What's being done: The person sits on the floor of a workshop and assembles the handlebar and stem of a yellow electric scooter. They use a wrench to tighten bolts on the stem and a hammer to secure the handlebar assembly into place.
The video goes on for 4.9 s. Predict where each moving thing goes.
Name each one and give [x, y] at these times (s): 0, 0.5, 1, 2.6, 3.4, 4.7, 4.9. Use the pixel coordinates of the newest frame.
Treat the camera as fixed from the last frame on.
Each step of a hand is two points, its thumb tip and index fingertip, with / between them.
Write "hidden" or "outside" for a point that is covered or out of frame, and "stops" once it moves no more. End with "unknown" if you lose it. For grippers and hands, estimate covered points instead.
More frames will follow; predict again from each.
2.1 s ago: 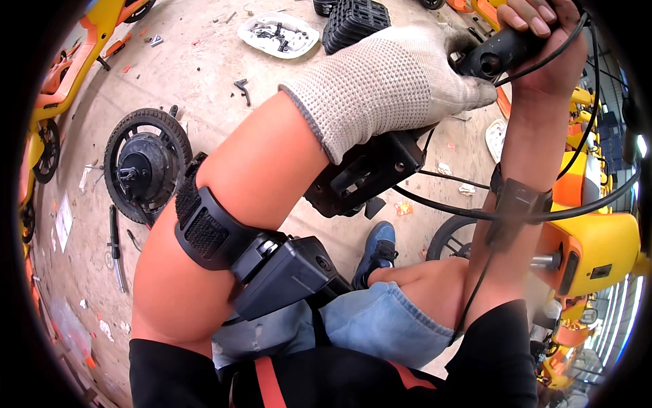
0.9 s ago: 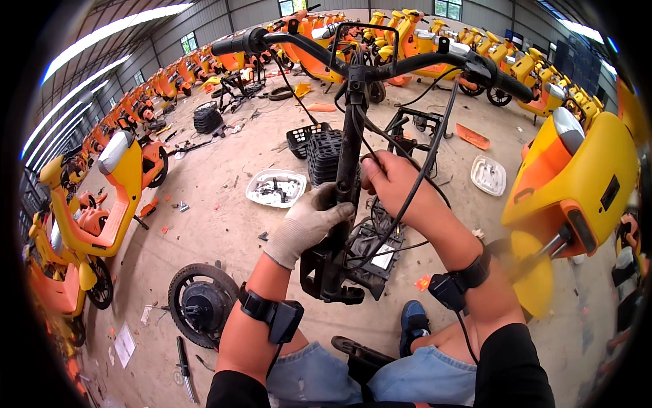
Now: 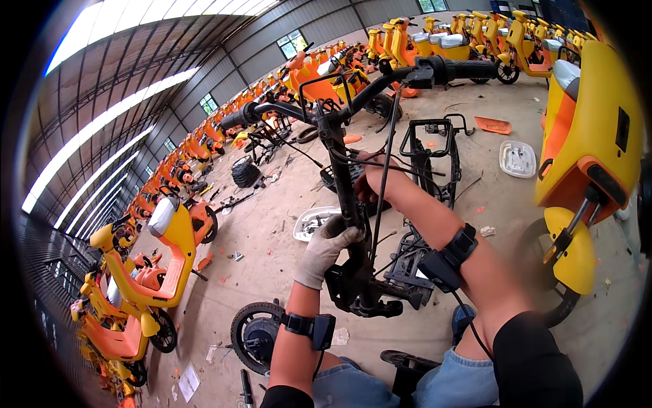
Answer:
black scooter handlebar and stem assembly: [339, 168] [335, 175] [325, 187] [341, 197] [340, 175] stops
claw hammer with red and black handle: hidden hidden hidden [275, 384] [275, 384] [285, 383] [265, 398]
left hand: [356, 232]/[355, 218] [361, 230]/[363, 221] [359, 251]/[344, 235] [351, 244]/[356, 242] [237, 254]/[236, 243] [304, 391]/[307, 392] [279, 398]/[285, 402]
right hand: [359, 158]/[354, 172] [347, 139]/[326, 160] [335, 151]/[330, 159] [356, 155]/[355, 161] [433, 306]/[424, 301] [448, 332]/[441, 321] [432, 336]/[424, 330]

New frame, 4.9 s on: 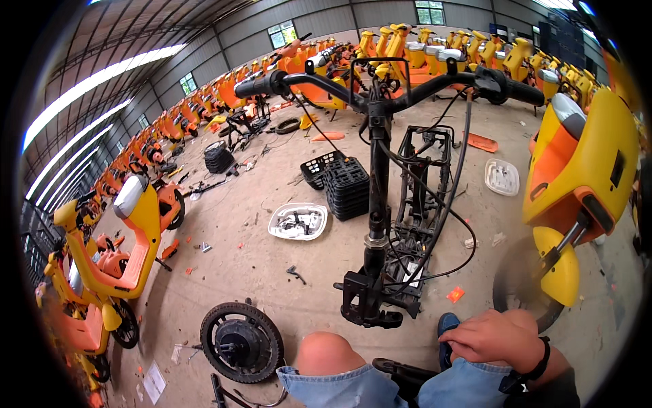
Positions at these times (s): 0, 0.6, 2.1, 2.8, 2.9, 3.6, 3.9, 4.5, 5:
black scooter handlebar and stem assembly: [379, 168] [379, 168] [378, 162] [388, 156] [383, 154] [382, 159] stops
claw hammer with red and black handle: [240, 402] [283, 352] [480, 123] [449, 24] outside [446, 25] outside [448, 20] [470, 11]
left hand: [256, 403]/[263, 407] [258, 317]/[255, 310] [375, 182]/[401, 194] [379, 183]/[401, 192] [376, 184]/[398, 193] [372, 184]/[395, 195] [379, 182]/[402, 191] [374, 183]/[398, 193] [374, 185]/[396, 196]
right hand: [457, 345]/[449, 340] [418, 355]/[394, 347] [503, 211]/[493, 201] [524, 45]/[531, 66] [516, 17]/[527, 41] [505, 44]/[511, 60] outside [504, 22]/[511, 49] [528, 30]/[535, 50]

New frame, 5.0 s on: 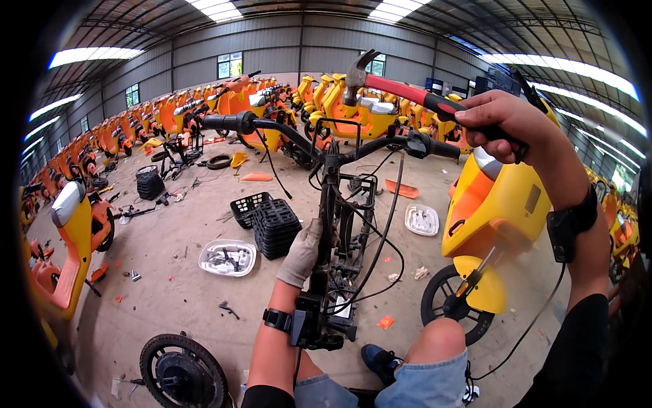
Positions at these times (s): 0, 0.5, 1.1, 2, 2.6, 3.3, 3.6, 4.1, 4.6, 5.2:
black scooter handlebar and stem assembly: [329, 199] [316, 207] [295, 204] [306, 201] [319, 204] [324, 202] [320, 203] [339, 204] [335, 198] [335, 197]
claw hammer with red and black handle: [420, 97] [463, 171] [439, 207] [426, 215] [438, 216] [501, 212] [471, 233] [452, 152] [432, 45] [408, 80]
left hand: [316, 220]/[333, 230] [307, 219]/[323, 228] [298, 221]/[310, 222] [307, 221]/[319, 228] [313, 223]/[326, 229] [325, 219]/[328, 220] [321, 202]/[329, 203] [340, 194]/[350, 197] [341, 197]/[348, 196] [339, 199]/[345, 200]
right hand: [457, 113]/[458, 125] [456, 212]/[445, 210] [420, 259]/[419, 255] [415, 265]/[412, 259] [419, 260]/[420, 252] [493, 260]/[492, 247] [489, 278]/[492, 255] [465, 198]/[470, 181] [447, 85]/[456, 82] [437, 124]/[445, 127]

